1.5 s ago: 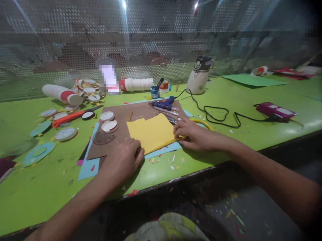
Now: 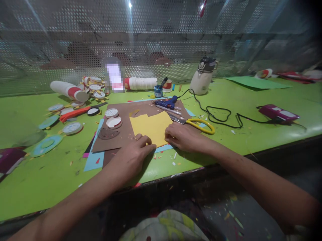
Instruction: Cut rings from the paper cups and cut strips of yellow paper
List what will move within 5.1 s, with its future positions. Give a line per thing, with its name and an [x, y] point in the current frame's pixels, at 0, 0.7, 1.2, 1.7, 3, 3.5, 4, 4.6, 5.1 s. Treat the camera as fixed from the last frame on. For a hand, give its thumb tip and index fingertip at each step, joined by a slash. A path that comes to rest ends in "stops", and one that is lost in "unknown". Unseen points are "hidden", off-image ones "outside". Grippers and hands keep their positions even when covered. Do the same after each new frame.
left hand: [148, 152]/[157, 150] [142, 158]/[156, 151] [142, 162]/[152, 157] [142, 164]/[154, 154] [126, 165]/[145, 155] [127, 164]/[143, 157] [127, 164]/[142, 157] [135, 162]/[144, 155] [152, 152]/[144, 153]
right hand: [167, 136]/[169, 140] [166, 158]/[167, 147] [169, 157]/[169, 145] [160, 165]/[161, 148] [165, 156]/[168, 145] [151, 166]/[154, 150] [167, 154]/[171, 145] [176, 128]/[177, 124] [175, 124]/[170, 120]

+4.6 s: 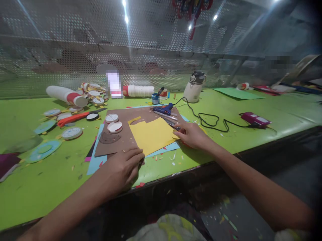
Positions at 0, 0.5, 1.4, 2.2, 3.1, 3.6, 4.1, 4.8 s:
yellow paper sheet: [153, 136] [156, 134] [161, 126] [154, 129] [141, 143] [123, 127] [111, 104] [98, 95]
scissors with red and yellow handles: [178, 127] [178, 127] [178, 127] [178, 127] [178, 127] [181, 132] [181, 130] [185, 126]
left hand: [139, 163]/[146, 158] [154, 154]/[147, 156] [148, 144]/[147, 148] [141, 134]/[136, 142] [116, 136]/[108, 145] [122, 132]/[121, 123] [120, 111]/[118, 111] [110, 96]/[109, 94]
right hand: [174, 132]/[174, 129] [173, 128]/[169, 125] [175, 129]/[178, 128] [158, 132]/[155, 127] [185, 81]/[186, 93] [189, 133]/[185, 133] [192, 134]/[182, 128] [183, 131]/[177, 125]

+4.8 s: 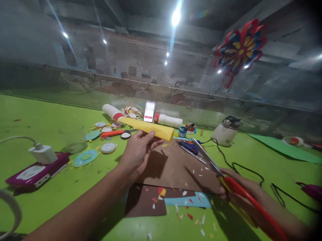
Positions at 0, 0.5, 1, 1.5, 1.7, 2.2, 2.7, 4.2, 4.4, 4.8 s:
yellow paper sheet: [148, 129] [148, 128] [152, 136] stops
scissors with red and yellow handles: [224, 181] [186, 173] [183, 170] [185, 169] [185, 170] [186, 170] [186, 171] stops
left hand: [157, 131]/[157, 130] [159, 133]/[158, 131] [161, 140]/[163, 137] [167, 144]/[166, 141] stops
right hand: [221, 187]/[210, 173] [185, 179]/[179, 176] [185, 176]/[176, 176] [186, 175]/[177, 177] [187, 173]/[177, 176] [187, 175]/[176, 177] [189, 174]/[179, 180] [190, 176]/[179, 179] [189, 180]/[178, 179] [189, 180]/[177, 179]

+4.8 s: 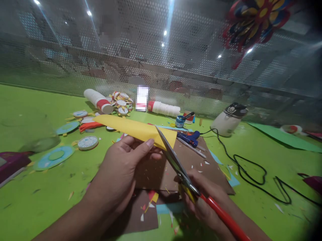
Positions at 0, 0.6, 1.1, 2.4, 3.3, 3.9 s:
right hand: [190, 199]/[172, 186] [188, 202]/[175, 186] [190, 200]/[174, 190] [199, 199]/[178, 192] [196, 186]/[178, 192] unknown

